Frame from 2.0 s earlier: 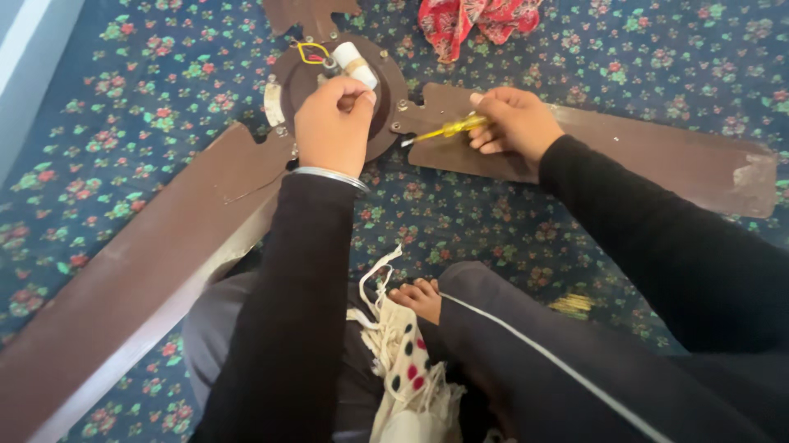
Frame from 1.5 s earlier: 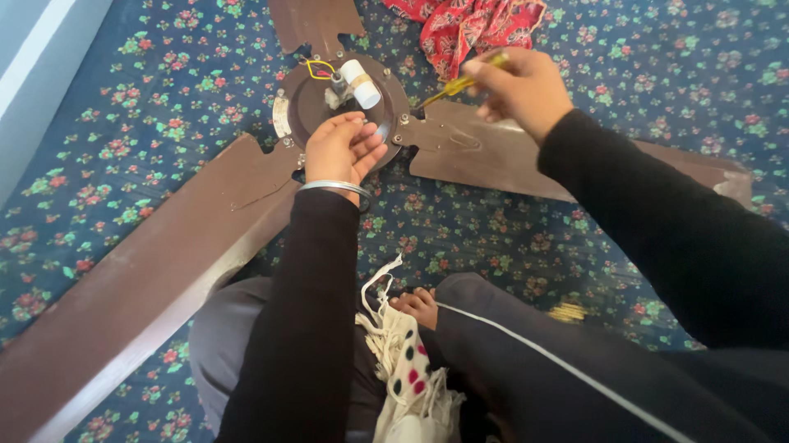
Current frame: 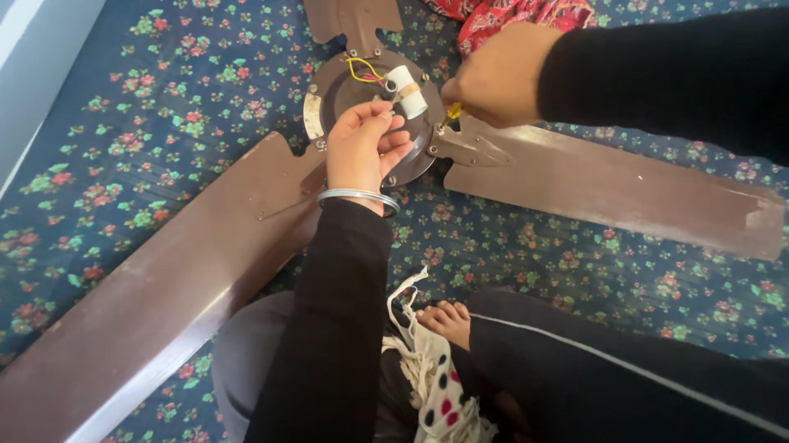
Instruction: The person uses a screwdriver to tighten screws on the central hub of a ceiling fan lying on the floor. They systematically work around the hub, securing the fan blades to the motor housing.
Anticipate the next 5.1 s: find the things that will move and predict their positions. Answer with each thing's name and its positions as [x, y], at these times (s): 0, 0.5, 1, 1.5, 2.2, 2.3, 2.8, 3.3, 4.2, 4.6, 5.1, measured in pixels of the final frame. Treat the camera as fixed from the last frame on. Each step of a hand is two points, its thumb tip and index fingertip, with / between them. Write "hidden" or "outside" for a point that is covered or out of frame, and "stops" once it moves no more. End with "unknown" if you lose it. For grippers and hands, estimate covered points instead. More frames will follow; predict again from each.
yellow-handled screwdriver: [454, 111] [460, 109] [459, 123] [468, 114] [461, 112] [460, 108] [460, 113] [459, 118] [458, 99] outside hidden
left hand: [383, 117]/[386, 109] [384, 114]/[386, 104] [382, 113]/[383, 106] [375, 112]/[377, 108] [374, 109]/[374, 103] [371, 108]/[371, 102] [378, 113]/[376, 105] [378, 116]/[376, 108] [365, 103]/[364, 99] [344, 130]/[345, 117] unknown
right hand: [428, 327]/[415, 310] [428, 332]/[416, 316] [428, 333]/[416, 316] [428, 333]/[417, 317] [426, 336]/[417, 321] [426, 337]/[417, 321] [424, 335]/[416, 320] [421, 337]/[414, 322] [472, 106]/[468, 89] outside outside

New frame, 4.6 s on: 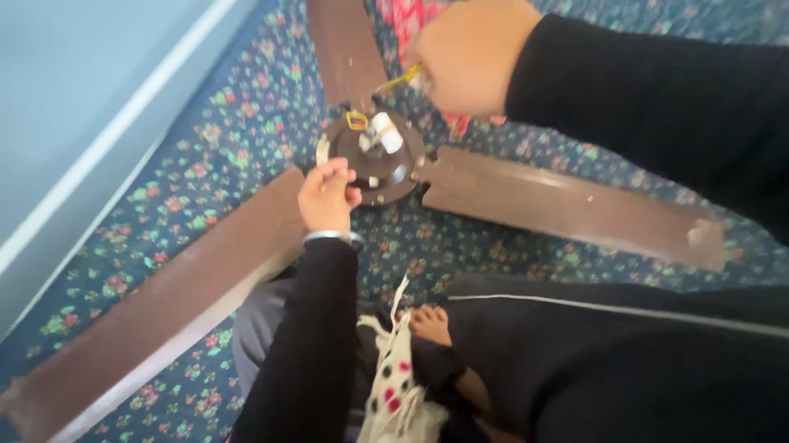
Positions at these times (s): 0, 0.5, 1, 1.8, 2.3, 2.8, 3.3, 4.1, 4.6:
yellow-handled screwdriver: [412, 74] hidden hidden [589, 10] outside [510, 135] [485, 148] [479, 148] [481, 139]
left hand: [344, 168]/[345, 160] outside outside [421, 6]/[431, 6] [412, 36]/[425, 37] [446, 153]/[445, 143] [421, 154]/[421, 147] [430, 151]/[431, 147] [430, 149]/[431, 145]
right hand: [439, 83]/[437, 77] [504, 10]/outside outside [567, 37]/[560, 7] [575, 26]/outside [498, 141]/[508, 137] [486, 141]/[490, 139] [492, 136]/[489, 138] [495, 128]/[492, 127]

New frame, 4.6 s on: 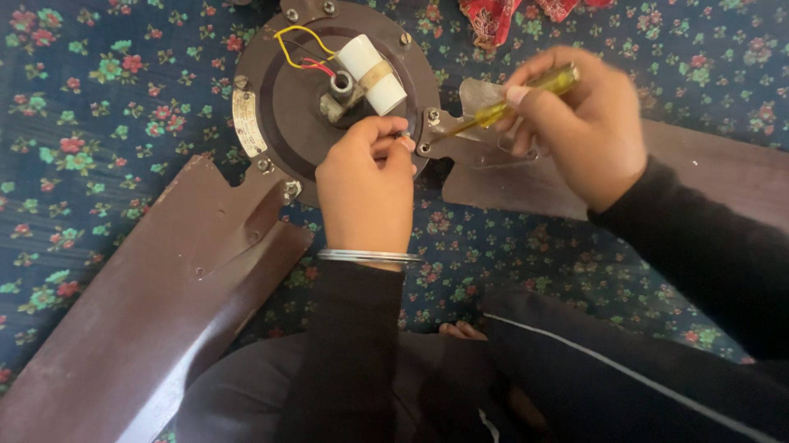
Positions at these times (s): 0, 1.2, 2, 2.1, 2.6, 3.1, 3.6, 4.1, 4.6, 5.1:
yellow-handled screwdriver: [493, 113] [492, 126] [498, 116] [487, 127] [460, 122] [456, 42] [477, 102] [471, 110] [486, 117] [492, 122]
left hand: [402, 137]/[402, 124] [410, 141]/[407, 129] [408, 141]/[406, 131] [408, 141]/[406, 131] [412, 141]/[406, 128] [414, 137]/[411, 130] [397, 139]/[399, 142] [404, 132]/[398, 137] stops
right hand: [522, 95]/[515, 88] [524, 104]/[512, 110] [525, 101]/[516, 94] [504, 117]/[502, 106] [451, 130]/[461, 96] [441, 50]/[456, 42] [483, 86]/[489, 76] [480, 100]/[482, 92] [510, 97]/[504, 99] [525, 102]/[513, 108]

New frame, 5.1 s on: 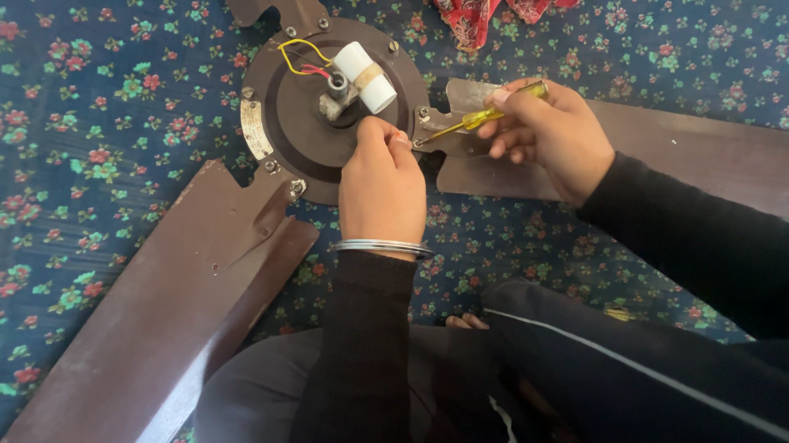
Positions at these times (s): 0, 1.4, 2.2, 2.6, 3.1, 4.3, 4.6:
yellow-handled screwdriver: [478, 118] [522, 114] [544, 116] [544, 116] [530, 144] [520, 148] [572, 128]
left hand: [398, 131]/[393, 137] [427, 133]/[422, 125] [437, 140]/[433, 128] [438, 145]/[429, 138] [436, 129]/[440, 98] [431, 132]/[432, 129] [435, 127]/[433, 122]
right hand: [508, 97]/[497, 104] [543, 122]/[537, 102] [563, 119]/[551, 99] [562, 119]/[556, 102] [556, 128]/[542, 126] [530, 117]/[525, 138] [568, 80]/[571, 100]

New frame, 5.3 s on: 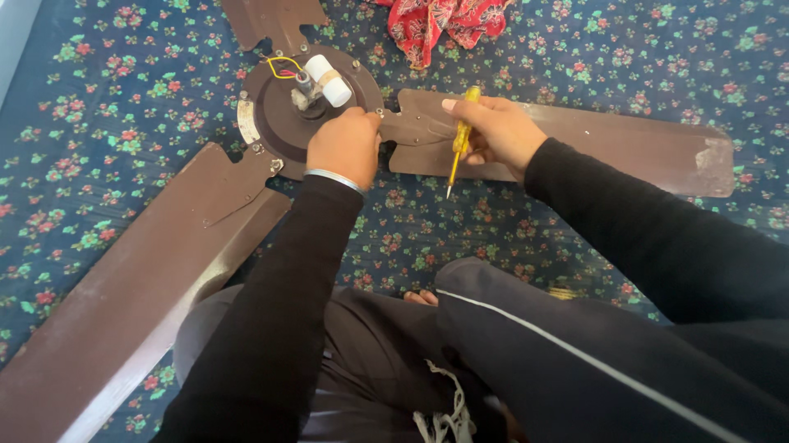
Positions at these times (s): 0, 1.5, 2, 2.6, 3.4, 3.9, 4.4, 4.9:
yellow-handled screwdriver: [461, 140] [462, 143] [462, 145] [465, 147] [464, 151] [463, 153] [464, 153] [464, 160]
right hand: [450, 106]/[462, 124] [454, 109]/[461, 131] [451, 113]/[459, 131] [453, 114]/[462, 133] [453, 117]/[464, 135] [454, 119]/[464, 139] [454, 121]/[464, 139] [454, 126]/[463, 147]

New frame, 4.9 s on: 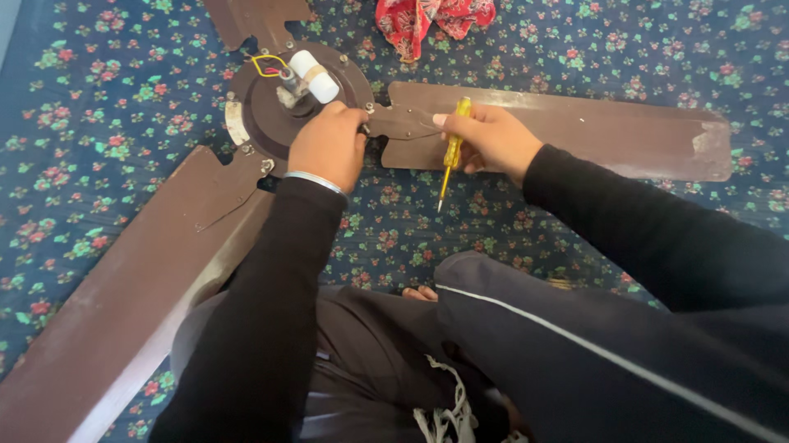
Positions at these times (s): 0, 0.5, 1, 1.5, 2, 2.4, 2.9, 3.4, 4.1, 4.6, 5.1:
yellow-handled screwdriver: [452, 154] [327, 152] [274, 99] [297, 90] [298, 98] [304, 114] [305, 112] [306, 115] [309, 117] [311, 120] [317, 126]
small metal screw: hidden hidden [285, 59] [306, 77] [324, 93] [336, 103] hidden hidden hidden [338, 114] hidden
left hand: [365, 133]/[364, 125] [298, 104]/[310, 105] [264, 52]/[287, 66] [285, 44]/[293, 69] [278, 54]/[293, 89] [289, 75]/[305, 105] [290, 75]/[307, 103] [292, 77]/[309, 105] [299, 82]/[313, 109] [300, 85]/[315, 109] [306, 92]/[319, 115]
right hand: [440, 120]/[451, 141] [299, 125]/[308, 115] [296, 64]/[278, 47] [309, 70]/[309, 51] [343, 99]/[337, 94] [339, 95]/[336, 101] [342, 105]/[345, 108] [344, 110]/[352, 110] [343, 110]/[354, 106] [341, 112]/[346, 113] [347, 118]/[350, 114]

